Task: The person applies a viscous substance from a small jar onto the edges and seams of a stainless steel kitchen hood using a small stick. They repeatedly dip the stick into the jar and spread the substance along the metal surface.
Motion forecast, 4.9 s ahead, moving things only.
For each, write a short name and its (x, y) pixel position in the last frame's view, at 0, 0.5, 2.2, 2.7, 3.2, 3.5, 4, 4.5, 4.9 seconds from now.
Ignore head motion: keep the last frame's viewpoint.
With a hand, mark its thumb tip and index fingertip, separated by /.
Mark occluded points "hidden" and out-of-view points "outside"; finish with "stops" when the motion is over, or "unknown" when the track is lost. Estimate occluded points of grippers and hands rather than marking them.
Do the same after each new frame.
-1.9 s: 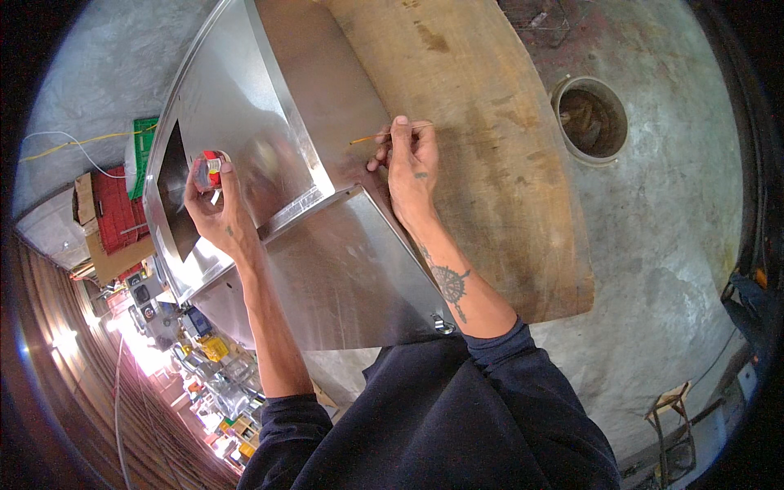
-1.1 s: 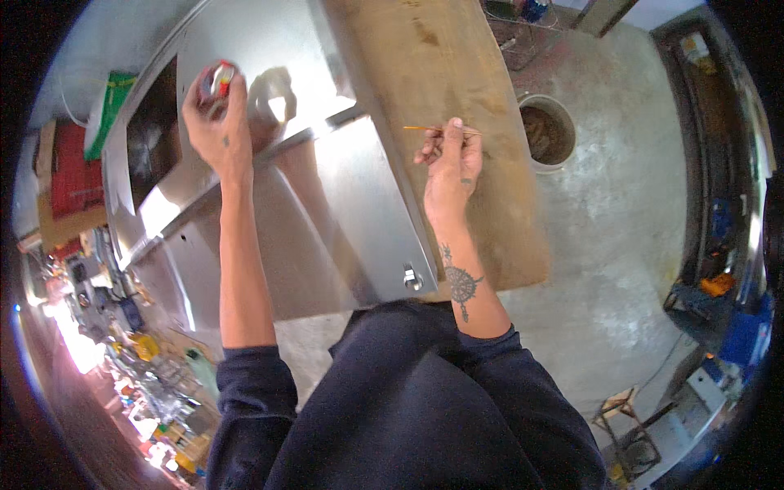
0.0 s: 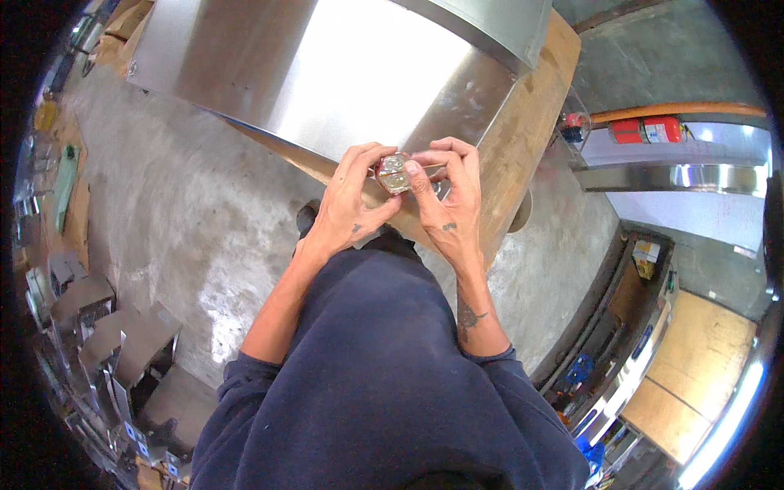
small red-rimmed jar: (393, 173) (372, 201) (388, 257) (377, 257) (381, 249) (371, 254) (293, 262) (225, 235) (208, 180)
thin wooden stick: (416, 169) (384, 180) (399, 235) (386, 234) (389, 228) (379, 233) (300, 241) (229, 213) (215, 158)
stainless steel kitchen hood: (355, 61) (355, 61) (355, 61) (355, 61) (393, 60) (372, 47) (355, 53) (366, 44) (367, 48)
metal ring latch: (432, 186) (432, 190) (425, 192) (437, 181) (437, 181) (437, 175) (446, 207) (461, 223) (465, 230)
left hand: (396, 198)/(391, 148) (392, 213)/(359, 185) (405, 263)/(376, 244) (393, 260)/(363, 243) (397, 254)/(365, 236) (388, 260)/(356, 244) (312, 266)/(276, 252) (242, 241)/(210, 226) (223, 186)/(196, 169)
right hand: (415, 165)/(423, 155) (440, 191)/(435, 181) (425, 193)/(416, 186) (458, 111)/(464, 91) (454, 28)/(468, 9) (450, 16)/(468, 10) (482, 53)/(500, 50) (509, 79)/(526, 76) (517, 89)/(531, 84)

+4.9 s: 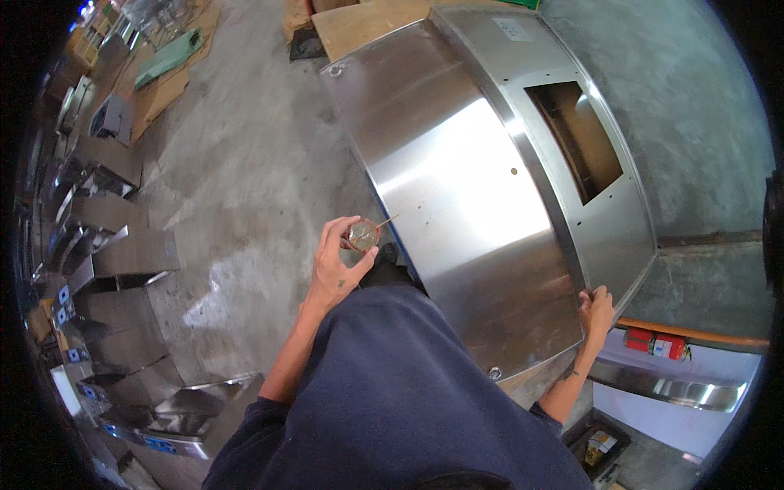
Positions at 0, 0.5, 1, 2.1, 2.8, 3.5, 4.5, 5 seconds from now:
small red-rimmed jar: (363, 235) (420, 192) (382, 218) (471, 367) (434, 406) (412, 418) stops
thin wooden stick: (381, 224) (441, 189) (405, 211) (496, 370) (481, 356) (474, 355) stops
stainless steel kitchen hood: (496, 184) (494, 192) (515, 197) stops
left hand: (372, 250)/(358, 218) (424, 213)/(419, 176) (391, 237)/(381, 198) (471, 376)/(472, 356) (442, 409)/(426, 400) (424, 420)/(403, 412) stops
right hand: (587, 294)/(598, 294) (581, 300)/(592, 300) (583, 279)/(601, 270) (508, 371)/(507, 365) (487, 351)/(485, 349) (478, 350)/(479, 348) stops

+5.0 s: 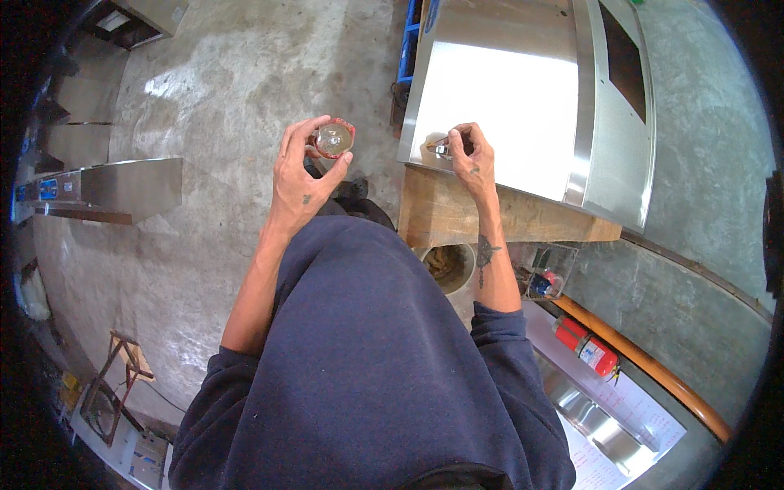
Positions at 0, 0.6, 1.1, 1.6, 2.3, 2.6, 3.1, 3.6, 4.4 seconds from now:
small red-rimmed jar: (333, 138) (335, 139) (337, 140) (337, 140) (338, 140) (339, 141) (342, 142) (350, 144) (370, 148)
thin wooden stick: (441, 141) (441, 142) (442, 141) (442, 141) (444, 141) (442, 141) (441, 141) (447, 132) (398, 137)
left hand: (346, 156)/(328, 117) (348, 157)/(330, 118) (347, 156)/(331, 119) (349, 156)/(332, 118) (349, 157)/(333, 120) (352, 159)/(335, 120) (354, 160)/(337, 121) (359, 162)/(346, 124) (377, 168)/(367, 126)
right hand: (452, 130)/(450, 135) (451, 131)/(451, 137) (452, 131)/(451, 137) (453, 130)/(451, 136) (452, 131)/(452, 138) (452, 130)/(452, 136) (452, 130)/(451, 136) (459, 125)/(454, 129) (469, 159)/(469, 154)

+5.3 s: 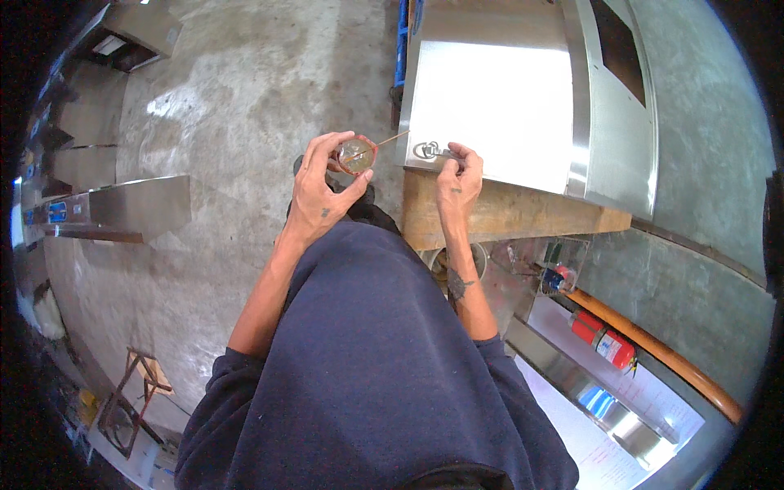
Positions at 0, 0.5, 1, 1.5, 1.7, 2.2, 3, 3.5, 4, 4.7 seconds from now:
small red-rimmed jar: (356, 154) (373, 161) stops
thin wooden stick: (383, 142) (395, 153) (411, 163) (470, 150) (471, 147) (466, 148) (466, 148) (466, 148) (466, 148) (479, 150)
left hand: (366, 174)/(350, 133) (378, 182)/(374, 137) stops
right hand: (452, 160)/(453, 146) (392, 165)/(397, 147) (423, 163)/(422, 161) (483, 146)/(476, 147) (488, 141)/(483, 144) (478, 145)/(476, 148) (477, 144)/(475, 149) (476, 145)/(474, 150) (477, 146)/(475, 151) (496, 148)/(491, 148)

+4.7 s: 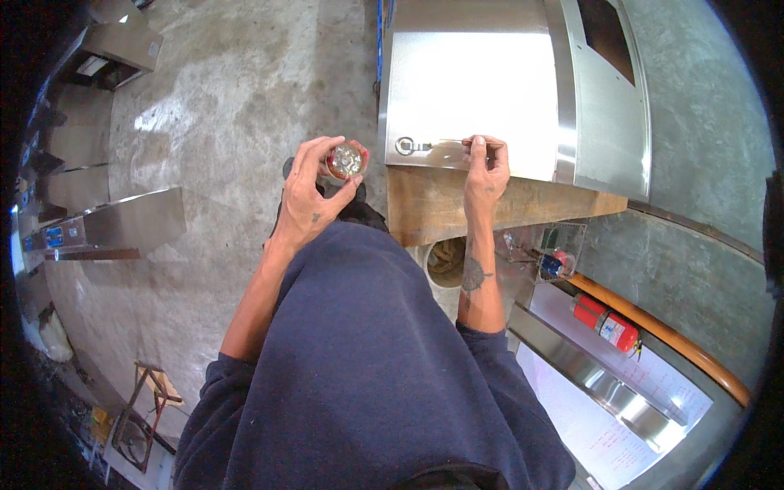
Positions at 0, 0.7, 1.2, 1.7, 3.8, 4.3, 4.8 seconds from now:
small red-rimmed jar: (347, 160) (328, 81) outside outside outside stops
thin wooden stick: (461, 141) (354, 69) outside outside outside stops
left hand: (354, 180)/(341, 138) (330, 105)/(327, 58) outside outside outside stops
right hand: (478, 138)/(474, 138) (363, 73)/(371, 68) outside outside outside stops

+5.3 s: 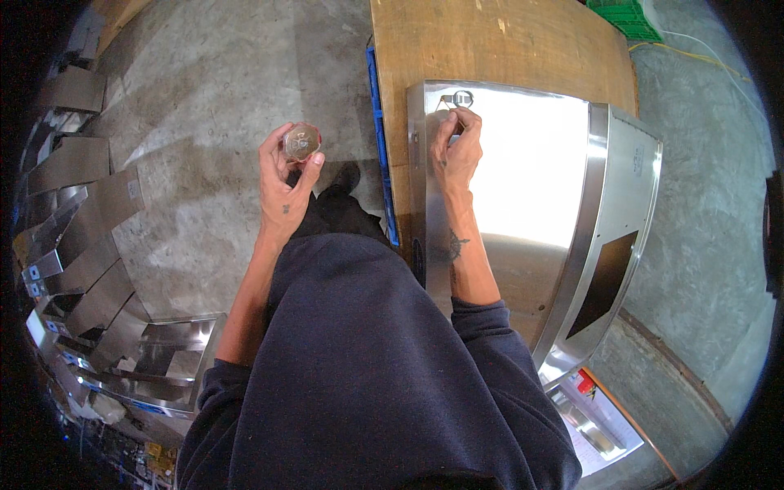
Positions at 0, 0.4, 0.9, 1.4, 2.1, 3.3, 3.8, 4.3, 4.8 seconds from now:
small red-rimmed jar: (301, 142) (305, 141) (308, 140) (308, 143) (311, 145) (313, 150) stops
thin wooden stick: (446, 104) (446, 104) (447, 104) (447, 104) (482, 95) (491, 80) (494, 83) (500, 86) (493, 97)
left hand: (317, 157)/(287, 124) (320, 156)/(292, 123) (322, 155)/(295, 122) (322, 156)/(295, 124) (327, 160)/(297, 124) (328, 165)/(298, 130) stops
right hand: (448, 116)/(456, 113) (448, 115)/(455, 112) (446, 115)/(455, 111) (447, 115)/(455, 111) (476, 105)/(486, 101) (483, 83)/(495, 79) (486, 84)/(497, 79) (489, 91)/(500, 86) (487, 103)/(495, 97)

